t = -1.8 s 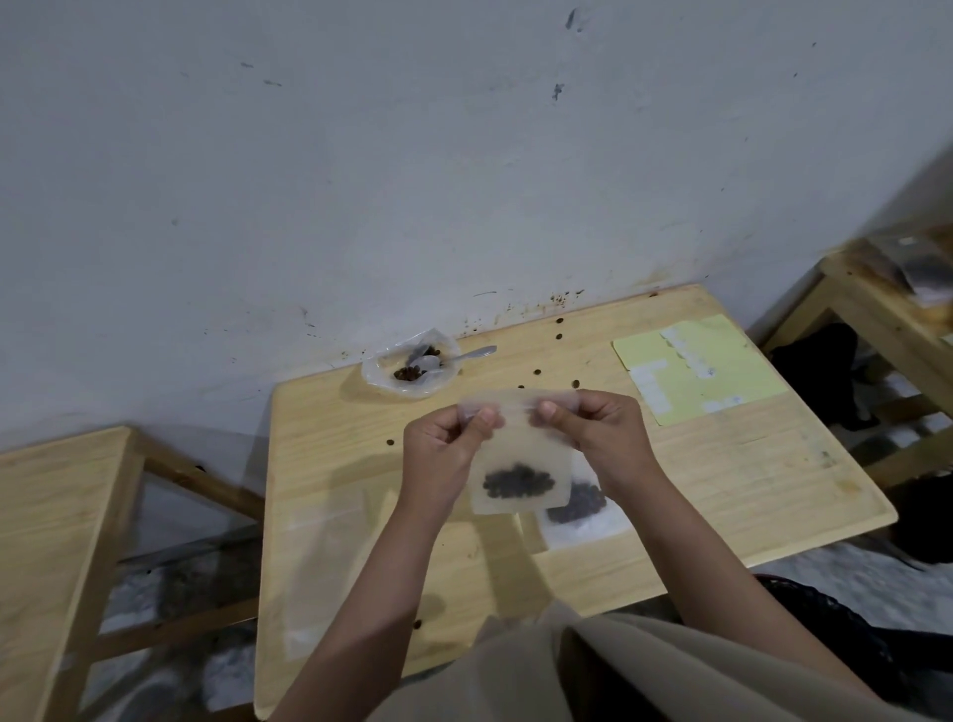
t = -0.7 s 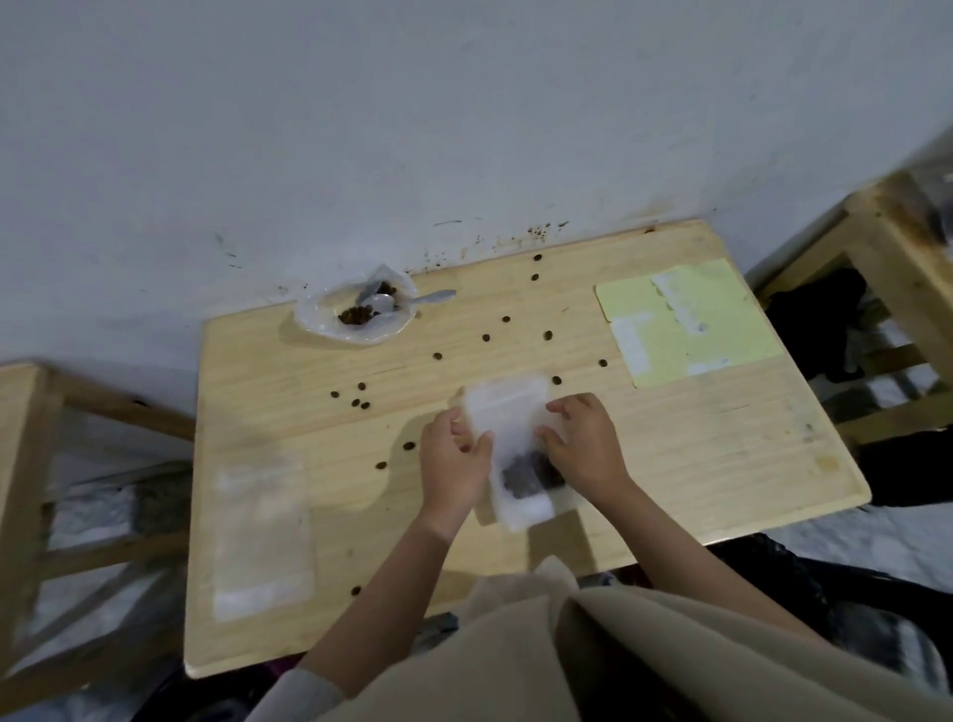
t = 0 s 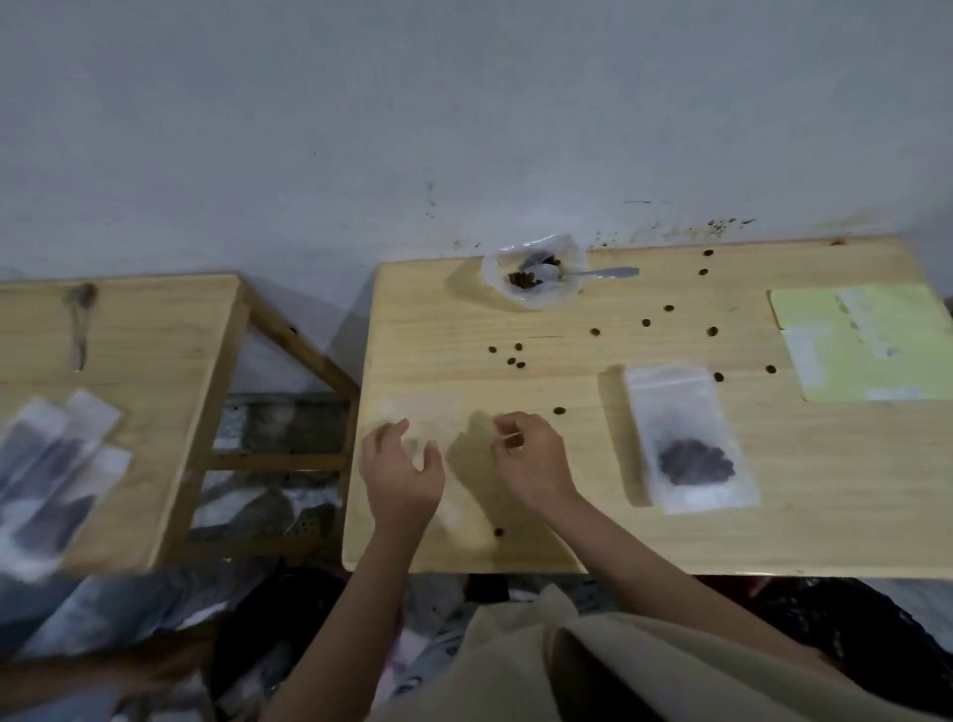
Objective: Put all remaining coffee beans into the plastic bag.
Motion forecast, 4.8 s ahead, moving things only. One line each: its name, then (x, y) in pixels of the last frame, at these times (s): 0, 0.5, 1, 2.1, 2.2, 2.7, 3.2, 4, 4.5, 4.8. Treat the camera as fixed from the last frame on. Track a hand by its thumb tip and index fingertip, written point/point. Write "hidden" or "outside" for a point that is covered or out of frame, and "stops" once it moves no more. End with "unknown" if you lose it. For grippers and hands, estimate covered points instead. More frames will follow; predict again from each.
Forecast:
translucent plastic zip bag: (424, 454) (413, 457) (470, 411) (615, 339) (616, 340) (603, 356) (598, 357) (600, 363) (613, 391) (605, 354)
left hand: (432, 450)/(406, 433) (397, 439)/(377, 416) (440, 365)/(456, 345) (587, 308)/(592, 314) (588, 315)/(594, 317) (576, 331)/(585, 327) (573, 336)/(569, 320) (583, 354)/(587, 343) (602, 357)/(613, 348) (640, 427)/(563, 303)
right hand: (495, 436)/(495, 417) (445, 422)/(445, 427) (508, 358)/(509, 372) (597, 337)/(602, 343) (600, 335)/(606, 350) (594, 358)/(605, 363) (605, 348)/(603, 345) (605, 353)/(598, 347) (628, 345)/(605, 338) (624, 339)/(636, 324)

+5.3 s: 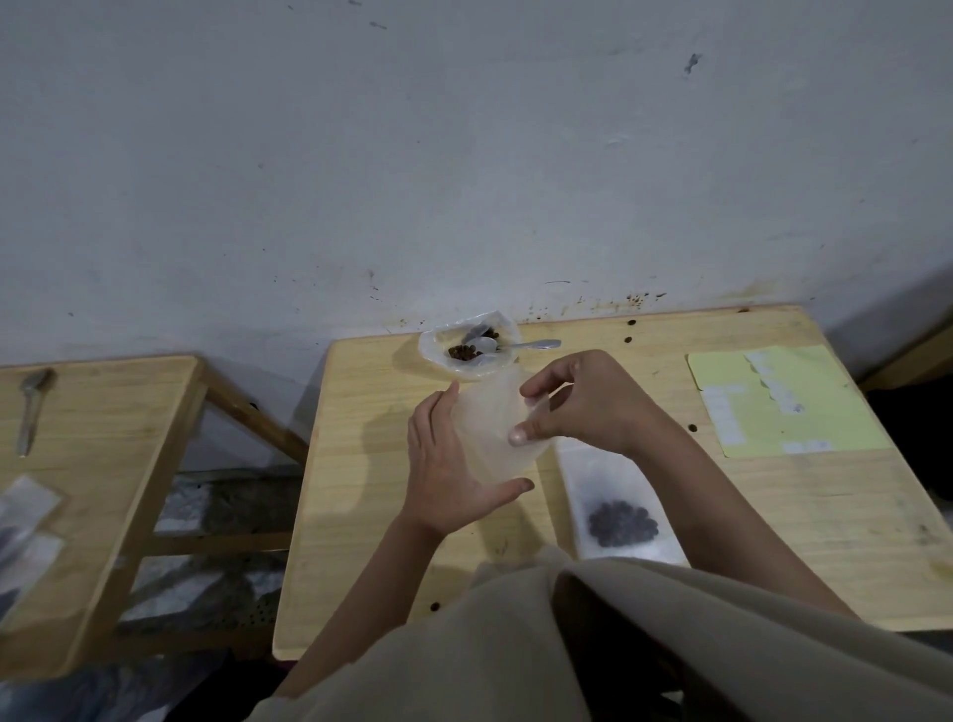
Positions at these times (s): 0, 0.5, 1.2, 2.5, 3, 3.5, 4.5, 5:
translucent plastic zip bag: (494, 426) (492, 418) (485, 424) (471, 379) (469, 377) (462, 394) (465, 387) (468, 385)
metal spoon: (512, 345) (512, 345) (512, 345) (516, 343) (520, 346) (535, 335) (502, 320) (523, 347)
left hand: (533, 484)/(456, 386) (519, 466)/(443, 378) (535, 465)/(452, 384) (504, 388)/(439, 322) (506, 389)/(431, 320) (495, 414)/(438, 350) (501, 400)/(434, 330) (503, 405)/(444, 325)
right hand: (505, 442)/(523, 400) (537, 407)/(516, 407) (507, 429)/(518, 408) (531, 346)/(524, 348) (544, 348)/(530, 350) (567, 330)/(554, 337) (518, 334)/(509, 326) (549, 345)/(535, 345)

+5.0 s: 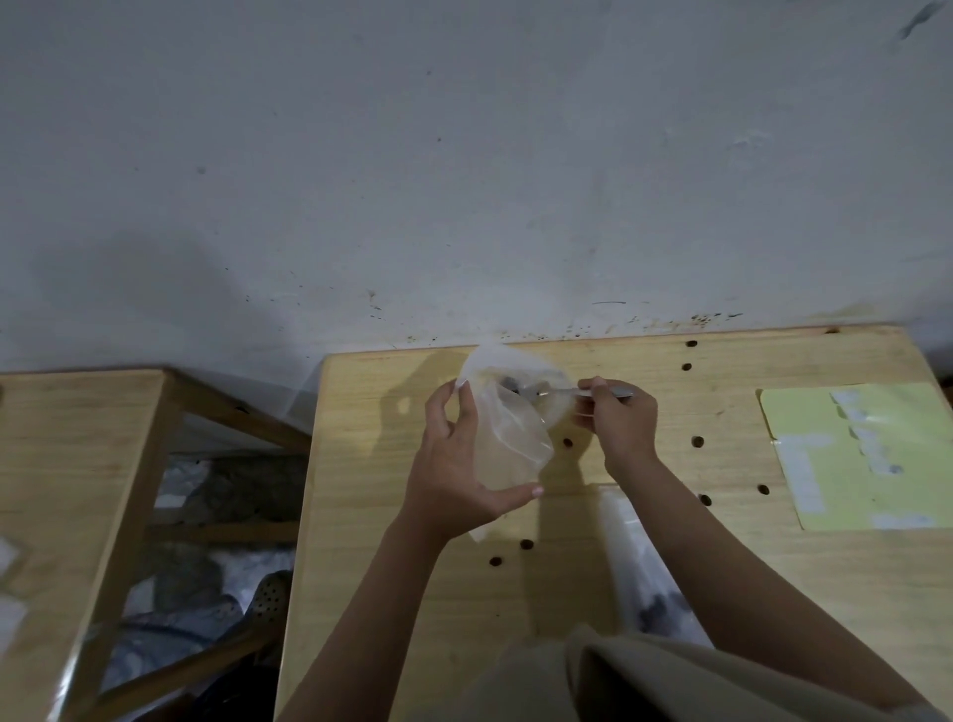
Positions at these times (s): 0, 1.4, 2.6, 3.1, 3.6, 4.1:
metal spoon: (564, 392) (579, 402) (572, 389) (575, 384) (597, 395) (591, 402)
clear plastic bag with rolled-down rim: (517, 381) (503, 377) (521, 375) (529, 373) (521, 384) (534, 389)
left hand: (544, 488)/(467, 371) (539, 483)/(446, 376) (544, 482)/(476, 373) (544, 486)/(482, 371) (530, 476)/(457, 372) (545, 488)/(478, 374)
right hand: (594, 383)/(578, 384) (612, 386)/(594, 387) (604, 381)/(588, 384) (618, 379)/(599, 383) (636, 391)/(615, 394) (628, 391)/(609, 397)

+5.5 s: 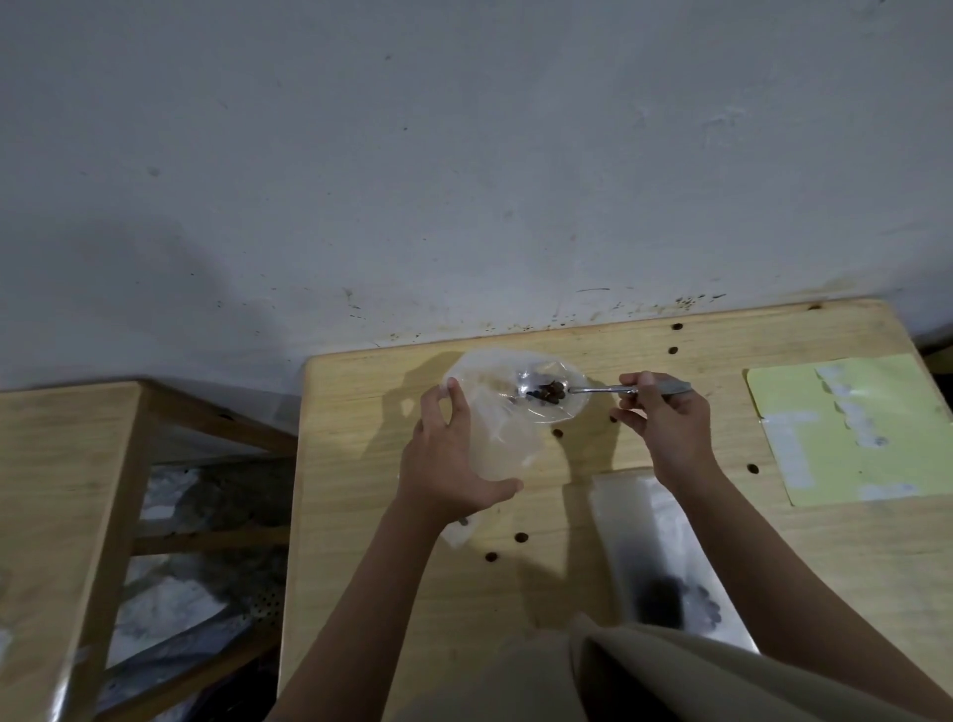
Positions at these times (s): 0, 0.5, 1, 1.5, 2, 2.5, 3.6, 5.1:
translucent plastic zip bag: (490, 450) (485, 449) (491, 447) (494, 445) (500, 444) (510, 444) (517, 440) (522, 436)
metal spoon: (596, 390) (602, 389) (600, 389) (590, 366) (581, 354) (583, 368) (592, 373) (588, 348)
clear plastic bag with rolled-down rim: (520, 383) (520, 383) (520, 383) (520, 383) (536, 360) (541, 357) (545, 364) (546, 348)
left hand: (525, 481)/(454, 372) (518, 479)/(455, 373) (527, 475)/(461, 365) (532, 460)/(455, 363) (535, 474)/(475, 358) (549, 467)/(479, 356) (553, 468)/(491, 344) (557, 463)/(490, 350)
right hand: (640, 375)/(620, 382) (652, 372)/(630, 381) (646, 367)/(624, 378) (628, 353)/(614, 359) (602, 364)/(592, 358) (606, 378)/(599, 371) (638, 363)/(616, 371) (610, 370)/(600, 354)

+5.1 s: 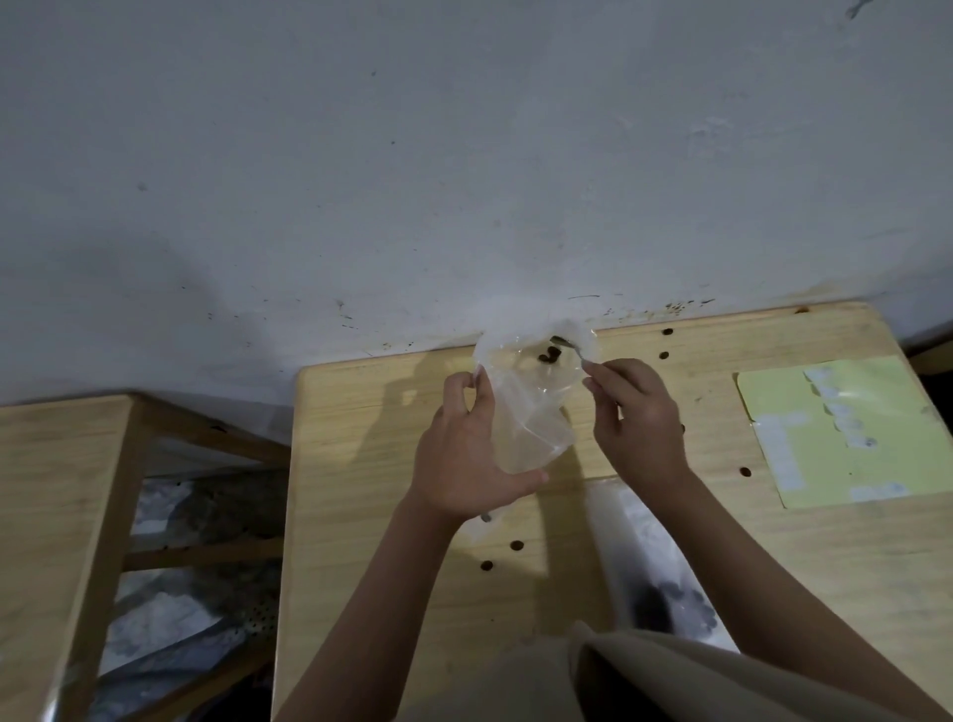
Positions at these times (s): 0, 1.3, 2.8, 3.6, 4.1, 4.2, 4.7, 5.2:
translucent plastic zip bag: (515, 444) (532, 445) (487, 444) (492, 445) (497, 451) (497, 452) (485, 442) (485, 452)
metal spoon: (579, 354) (615, 387) (625, 386) (626, 386) (575, 396) (593, 385) (637, 374) (582, 388)
clear plastic bag with rolled-down rim: (538, 356) (558, 374) (489, 361) stops
left hand: (550, 470)/(482, 358) (559, 485)/(514, 364) (524, 468)/(455, 359) (529, 473)/(463, 369) (538, 474)/(469, 368) (539, 472)/(465, 370) (528, 449)/(444, 361) (528, 476)/(446, 374)
right hand: (601, 376)/(592, 361) (666, 377)/(640, 386) (672, 364)/(650, 379) (678, 364)/(652, 377) (605, 381)/(589, 384) (630, 373)/(614, 373) (661, 394)/(659, 379) (600, 422)/(590, 429)

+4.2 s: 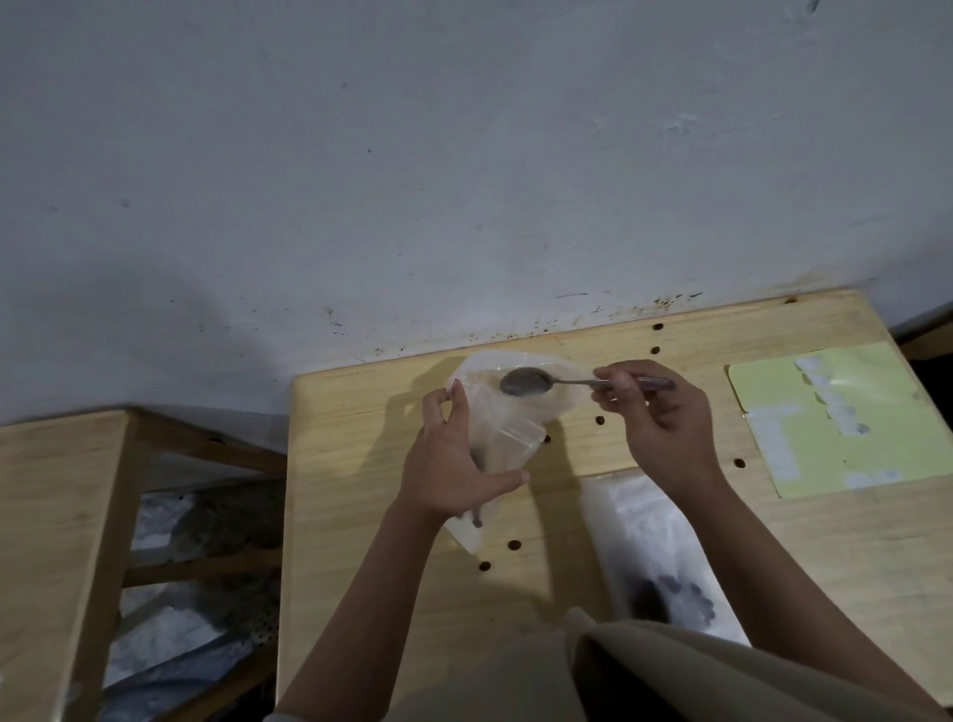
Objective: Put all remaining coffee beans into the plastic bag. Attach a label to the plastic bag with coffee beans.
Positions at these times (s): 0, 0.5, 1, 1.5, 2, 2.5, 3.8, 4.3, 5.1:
translucent plastic zip bag: (490, 453) (478, 443) (478, 453) (483, 456) (533, 515) (659, 586) (774, 594) (794, 514) (763, 435)
metal spoon: (581, 383) (626, 370) (574, 386) (572, 378) stops
left hand: (532, 471)/(456, 372) (520, 448)/(435, 365) (521, 476)/(436, 378) (526, 475)/(435, 383) (499, 481)/(470, 452) (569, 489)/(580, 510) (739, 507)/(742, 509) (786, 467)/(788, 461) (732, 406)/(739, 370)
right hand: (616, 369)/(601, 370) (650, 389)/(648, 374) (593, 420)/(583, 427) (570, 420)/(565, 405) (572, 443)/(576, 449) (721, 487)/(740, 516) (861, 533)/(841, 510) (851, 431)/(857, 440) (820, 363)/(819, 375)

